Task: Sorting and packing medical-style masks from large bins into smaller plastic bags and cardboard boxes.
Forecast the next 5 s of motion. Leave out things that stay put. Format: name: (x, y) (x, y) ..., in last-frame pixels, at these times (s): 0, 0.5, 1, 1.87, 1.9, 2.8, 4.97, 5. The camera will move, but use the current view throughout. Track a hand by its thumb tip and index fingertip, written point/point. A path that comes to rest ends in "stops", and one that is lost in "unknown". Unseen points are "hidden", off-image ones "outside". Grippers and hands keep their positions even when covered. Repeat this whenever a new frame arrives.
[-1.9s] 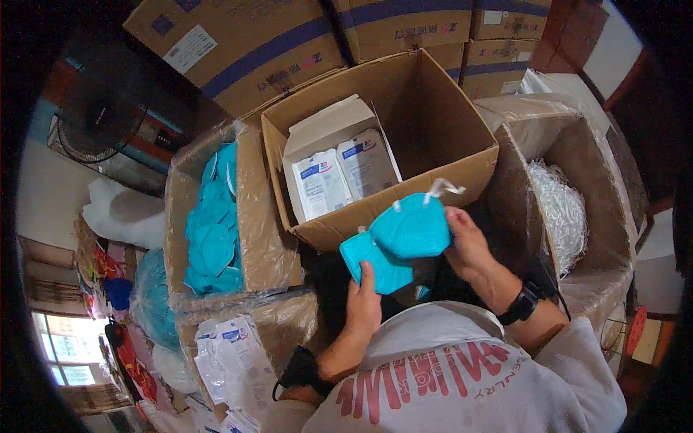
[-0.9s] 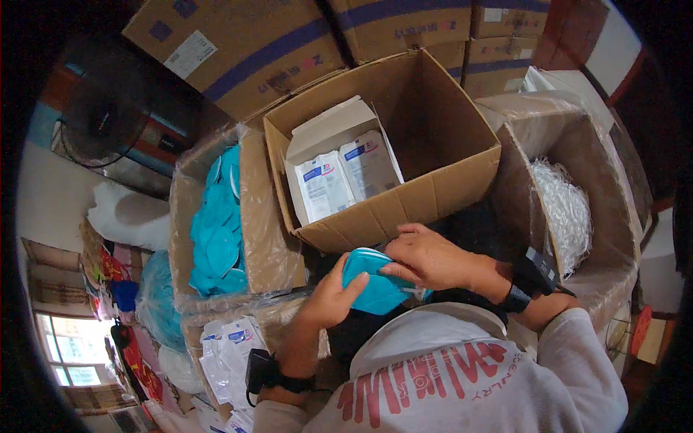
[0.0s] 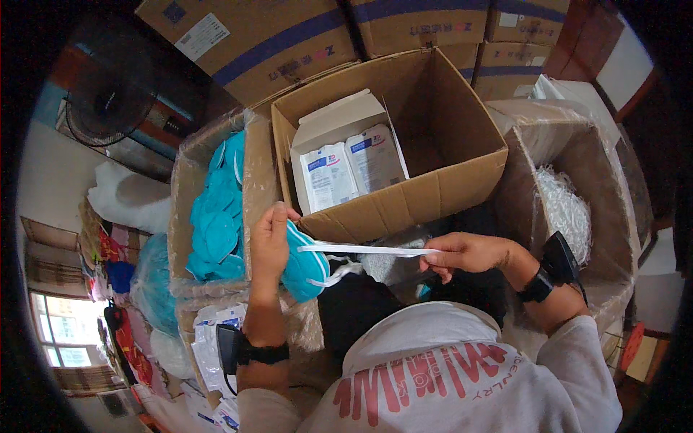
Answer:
teal masks: (303, 265) (378, 323) (371, 311) (359, 289) (352, 282) (306, 220) (359, 345) (358, 346)
white elastic straps: (363, 251) (382, 284) (361, 332) (369, 307) (367, 308) (344, 252) (427, 339) (424, 338)
left hand: (286, 207)/(294, 218) (386, 286)/(395, 273) (410, 356)/(419, 350) (334, 241)/(341, 261) (312, 215)/(322, 237) (252, 164)/(265, 171) (423, 354)/(419, 345) (423, 352)/(418, 344)
right hand: (430, 257)/(427, 273) (393, 293)/(399, 295) (465, 351)/(470, 352) (516, 218)/(518, 237) (498, 209)/(501, 227) (360, 275)/(344, 290) (457, 346)/(462, 348) (454, 345)/(460, 347)

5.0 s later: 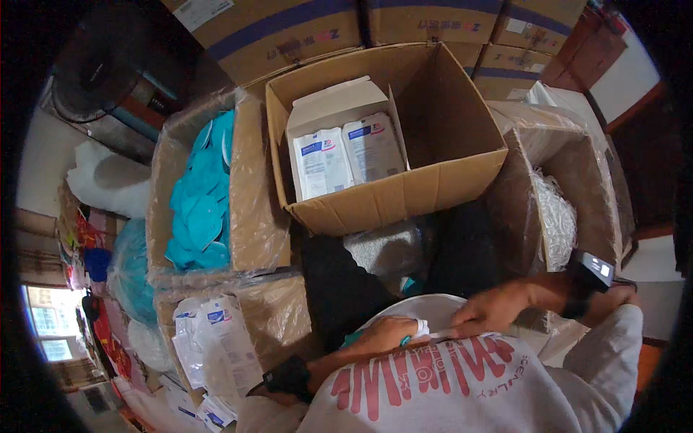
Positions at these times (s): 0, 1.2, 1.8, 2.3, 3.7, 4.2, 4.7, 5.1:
teal masks: (355, 339) (346, 332) (358, 332) (357, 312) (331, 277) (324, 219) (333, 214) (354, 219)
white elastic straps: (424, 330) (412, 317) (447, 334) (386, 265) (361, 249) (372, 263) (351, 206) (365, 207)
left hand: (423, 344)/(416, 336) (418, 328)/(407, 319) (417, 340)/(409, 332) (375, 279)/(375, 265) (308, 209)/(319, 230) (286, 172)/(302, 178) (268, 175)/(300, 179) (298, 186)/(319, 188)
right hand: (456, 338)/(460, 340) (426, 316)/(434, 318) (496, 326)/(497, 323) (426, 248)/(420, 251) (382, 251)/(376, 252) (274, 278)/(284, 305) (360, 173)/(339, 193) (369, 187)/(366, 199)

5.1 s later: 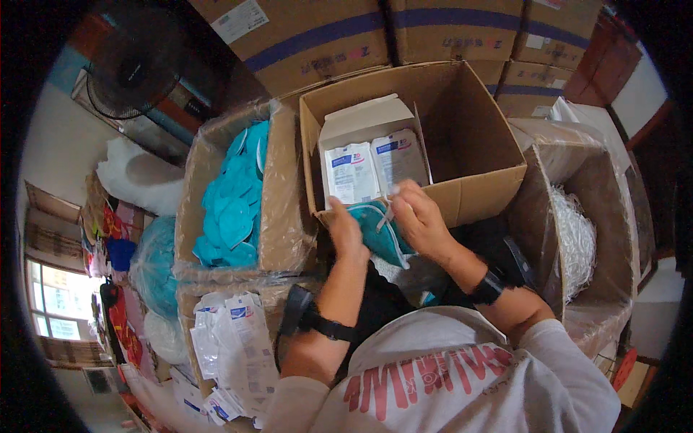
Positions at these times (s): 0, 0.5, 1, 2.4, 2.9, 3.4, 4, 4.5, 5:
teal masks: (377, 231) (301, 217) hidden hidden hidden hidden hidden hidden hidden
white elastic straps: (387, 216) (406, 263) (565, 201) hidden hidden hidden hidden hidden hidden
white printed mask pouch: hidden hidden hidden (394, 177) (368, 288) (360, 293) (355, 276) (345, 275) (306, 304)
teal mask with white straps: hidden hidden hidden hidden hidden hidden (376, 265) (447, 269) (392, 303)
left hand: (326, 197)/(346, 200) (252, 207)/(277, 200) (206, 191)/(199, 192) (376, 208)/(375, 188) (400, 270)/(393, 268) (360, 245)/(363, 248) (337, 237)/(339, 234) (316, 248)/(320, 246) (317, 256)/(317, 253)
right hand: (391, 198)/(387, 210) (424, 257)/(413, 246) (572, 202)/(575, 202) (414, 184)/(411, 169) (408, 280)/(409, 272) (396, 301)/(400, 291) (389, 278)/(396, 265) (429, 232)/(432, 227) (357, 278)/(358, 269)

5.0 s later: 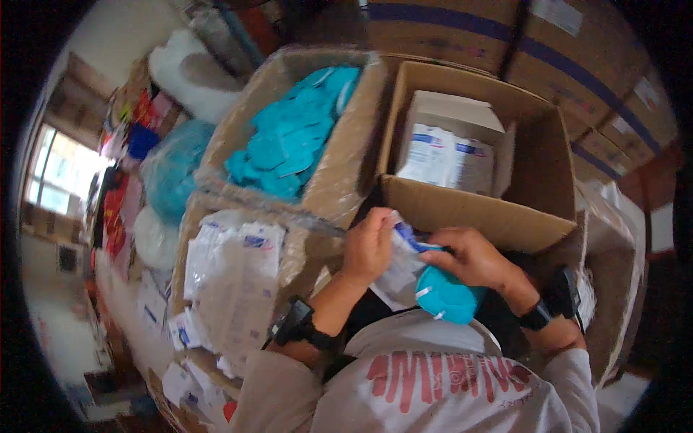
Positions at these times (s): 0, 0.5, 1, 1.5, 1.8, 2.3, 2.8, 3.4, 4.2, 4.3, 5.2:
white printed mask pouch: (398, 265) (345, 277) (329, 299) (340, 281) (350, 282) (235, 256) (248, 252) (301, 272) stops
teal mask with white straps: (448, 294) (437, 293) (469, 285) (450, 307) (441, 296) (560, 229) (514, 260) (543, 281) (504, 254) (501, 257) (505, 280)
teal mask with white straps: (428, 247) (393, 217) (406, 217) (402, 241) (408, 237) (561, 182) (510, 187) (486, 223) (498, 246) (496, 248) (498, 277)
left hand: (392, 218)/(390, 215) (337, 216)/(338, 214) (344, 240)/(344, 238) (348, 240)/(344, 235) (356, 240)/(352, 236) (243, 260)/(235, 257) (261, 270)/(259, 265) (482, 202)/(482, 193) (488, 244)/(487, 225) (489, 245)/(487, 228) (543, 252)/(541, 216)
right hand: (427, 257)/(427, 249) (434, 216)/(424, 229) (457, 208)/(423, 221) (438, 243)/(426, 253) (435, 250)/(437, 250) (577, 201)/(564, 194) (532, 205)/(521, 209) (550, 238)/(547, 234) (525, 212)/(535, 188) (516, 218)/(523, 194) (515, 245)/(500, 233)

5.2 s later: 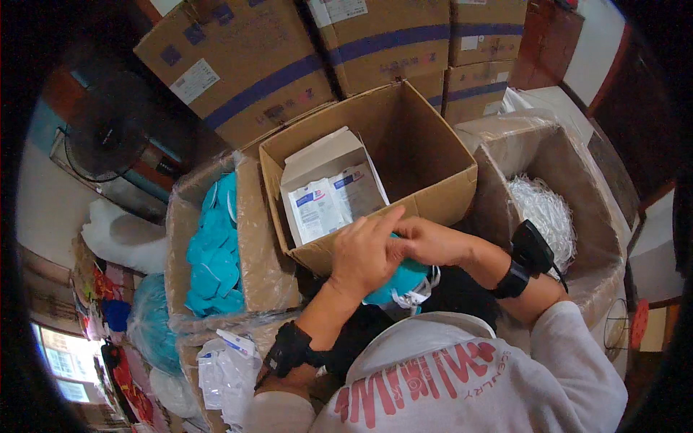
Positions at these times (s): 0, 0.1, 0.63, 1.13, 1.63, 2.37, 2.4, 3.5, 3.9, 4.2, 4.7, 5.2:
teal mask with white straps: (398, 281) (385, 266) (361, 262) (310, 262) (282, 254) (312, 262) (309, 263) (354, 359) (357, 350) (360, 344) (306, 251) (257, 247)
teal mask with white straps: (390, 284) (379, 269) (357, 267) (308, 262) (280, 254) (310, 264) (307, 265) (352, 359) (355, 350) (357, 344) (311, 250) (263, 243)
left hand: (411, 239)/(397, 209) (390, 223)/(376, 214) (359, 215)/(357, 218) (290, 208)/(299, 225) (245, 205)/(255, 229) (305, 209)/(300, 218) (298, 209)/(294, 218) (384, 324)/(383, 330) (412, 356)/(410, 359) (368, 304)/(373, 318) (259, 178)/(276, 195) (207, 196)/(222, 198)
right hand: (385, 250)/(376, 246) (390, 228)/(374, 240) (373, 269)/(368, 268) (404, 259)/(400, 270) (406, 256)/(399, 269) (351, 264)/(352, 268) (355, 258)/(357, 269) (387, 339)/(391, 334) (460, 357)/(451, 358) (493, 255)/(498, 270) (346, 243)/(336, 270) (364, 283)/(359, 306)

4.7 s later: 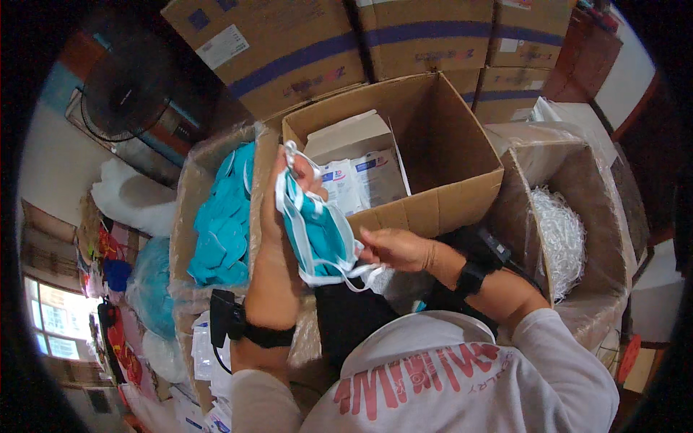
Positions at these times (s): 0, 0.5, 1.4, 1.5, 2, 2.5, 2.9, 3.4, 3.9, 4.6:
teal mask with white straps: (319, 233) (267, 224) (266, 245) (275, 240) (252, 218) (335, 308) (355, 308) (354, 345) (357, 348) (348, 319)
teal mask with white straps: (325, 233) (275, 220) (278, 239) (286, 233) (263, 212) (336, 312) (356, 310) (354, 345) (357, 348) (348, 321)
left hand: (279, 150)/(295, 171) (220, 165)/(236, 168) (198, 177)/(216, 186) (207, 168)/(226, 178) (188, 158)/(206, 164) (370, 286)/(362, 273) (361, 275)/(365, 276) (415, 361)/(417, 352) (409, 367)/(408, 359) (372, 278)/(369, 279)
right hand: (361, 229)/(347, 256) (375, 273)/(366, 296) (356, 274)/(348, 278) (349, 272)/(343, 289) (351, 292)/(356, 308) (370, 267)/(363, 266) (365, 297)/(369, 291) (452, 354)/(457, 355) (495, 351)/(501, 357) (416, 270)/(415, 275)

